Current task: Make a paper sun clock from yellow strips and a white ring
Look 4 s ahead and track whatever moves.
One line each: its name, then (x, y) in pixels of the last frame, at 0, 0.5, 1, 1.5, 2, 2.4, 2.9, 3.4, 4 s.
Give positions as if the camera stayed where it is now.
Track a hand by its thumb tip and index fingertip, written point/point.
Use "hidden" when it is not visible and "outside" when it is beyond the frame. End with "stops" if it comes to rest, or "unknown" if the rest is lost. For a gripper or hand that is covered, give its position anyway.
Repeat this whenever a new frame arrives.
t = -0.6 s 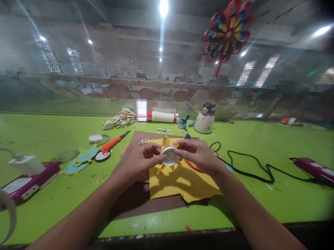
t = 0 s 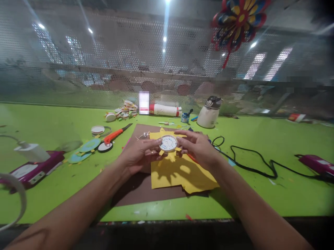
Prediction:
paper sun clock with white face and yellow rays: (169, 144) (168, 145) (168, 144) (167, 145) (162, 139) (165, 143) (167, 148) stops
left hand: (163, 141)/(165, 143) (163, 143)/(166, 144) (162, 142)/(167, 144) (162, 144)/(167, 144) (155, 138)/(160, 137) (161, 140)/(163, 143) (163, 144)/(165, 143) (165, 144)/(167, 144) (159, 136)/(164, 140)
right hand: (176, 141)/(173, 134) (173, 142)/(170, 136) (174, 141)/(170, 138) (174, 141)/(171, 138) (175, 137)/(174, 146) (175, 137)/(174, 138) (167, 155)/(167, 131) (169, 155)/(169, 143) (168, 155)/(169, 141)

